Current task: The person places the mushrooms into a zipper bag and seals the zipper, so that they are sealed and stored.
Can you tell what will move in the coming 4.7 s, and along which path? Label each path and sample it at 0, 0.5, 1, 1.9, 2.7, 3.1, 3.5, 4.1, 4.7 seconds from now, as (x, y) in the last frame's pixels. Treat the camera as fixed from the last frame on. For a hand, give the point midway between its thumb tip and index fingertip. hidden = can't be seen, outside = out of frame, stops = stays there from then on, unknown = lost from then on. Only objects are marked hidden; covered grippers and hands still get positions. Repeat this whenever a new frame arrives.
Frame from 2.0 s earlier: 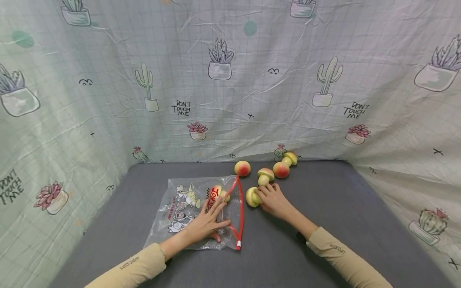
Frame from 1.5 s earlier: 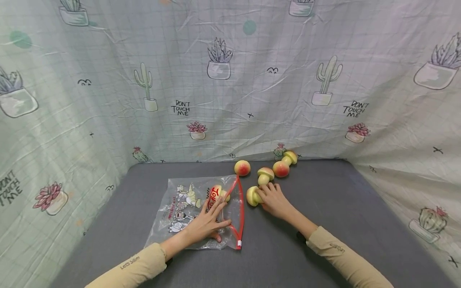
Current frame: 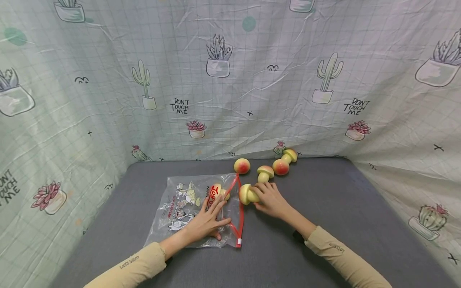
yellow and red toy mushroom: (220, 191) (220, 191) (220, 191) (220, 191) (213, 192) (212, 192) (212, 192) (211, 192) (207, 192)
yellow and red toy mushroom: (248, 194) (242, 198) (241, 200) (236, 199) (232, 196) (231, 196) (232, 197) (232, 198) (227, 196)
right hand: (251, 197) (246, 200) (244, 202) (238, 202) (232, 199) (231, 199) (237, 200) (237, 201) (232, 199)

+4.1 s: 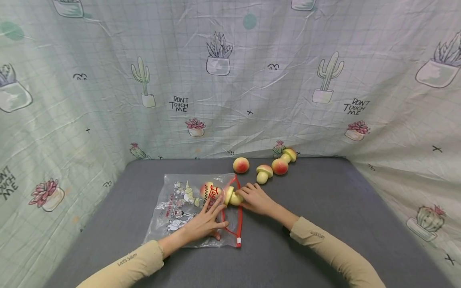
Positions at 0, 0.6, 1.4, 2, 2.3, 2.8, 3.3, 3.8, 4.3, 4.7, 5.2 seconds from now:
yellow and red toy mushroom: (210, 190) (205, 191) (204, 191) (203, 191) (203, 191) (203, 191) (201, 190) (198, 190) stops
yellow and red toy mushroom: (231, 197) (226, 194) (226, 193) (226, 194) (226, 194) (225, 193) (222, 192) (217, 193) stops

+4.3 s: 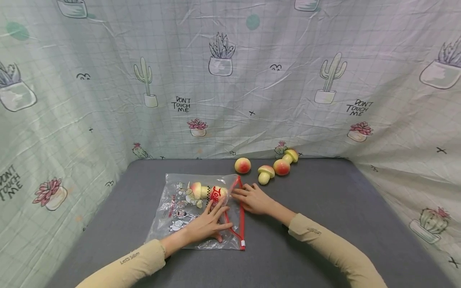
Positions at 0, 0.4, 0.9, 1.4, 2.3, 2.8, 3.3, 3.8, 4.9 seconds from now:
left hand: (227, 234) (227, 234) (226, 224) (221, 216) (228, 225) (230, 226) (227, 226) (227, 240) (226, 240)
right hand: (235, 201) (238, 202) (241, 203) (243, 202) (244, 202) (244, 202) (246, 199) (254, 189) (264, 173)

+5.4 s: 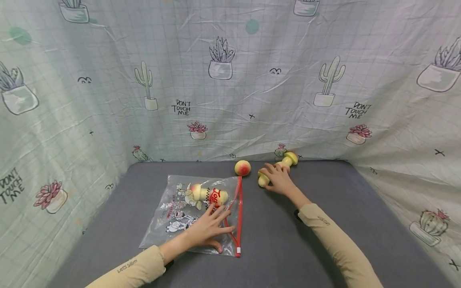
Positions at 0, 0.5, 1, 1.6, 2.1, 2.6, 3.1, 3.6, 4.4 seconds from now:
yellow and red toy mushroom: (264, 177) (265, 177) (264, 177) (267, 181) (267, 182) (268, 184) (266, 186) (264, 191) (259, 198)
right hand: (260, 179) (261, 182) (260, 182) (264, 185) (263, 187) (263, 189) (262, 191) (259, 196) (255, 204)

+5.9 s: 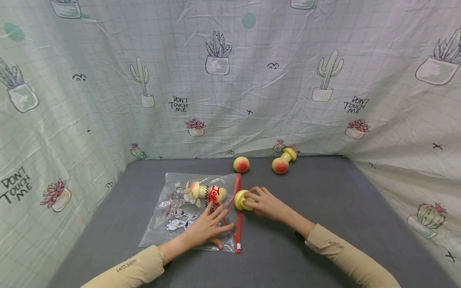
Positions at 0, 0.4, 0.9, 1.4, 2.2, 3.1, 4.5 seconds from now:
yellow and red toy mushroom: (243, 200) (242, 202) (242, 202) (241, 201) (237, 199) stops
left hand: (228, 238) (226, 239) (221, 243) stops
right hand: (247, 208) (247, 211) (246, 210) (245, 208) (238, 203) stops

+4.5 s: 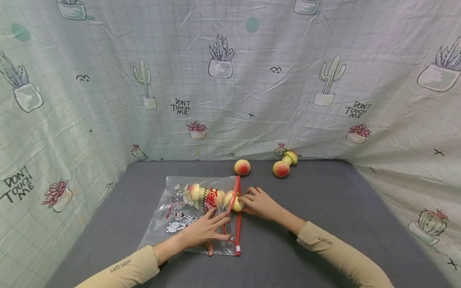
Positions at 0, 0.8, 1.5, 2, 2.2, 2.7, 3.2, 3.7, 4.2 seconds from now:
yellow and red toy mushroom: (215, 197) (213, 197) (213, 197) (209, 197) (208, 196) (206, 195) stops
yellow and red toy mushroom: (234, 202) (230, 200) (230, 201) (227, 198) (226, 197) (223, 196) stops
right hand: (239, 206) (238, 204) (243, 210) (239, 210) (237, 210) (235, 211) (235, 211) (241, 207) (258, 191)

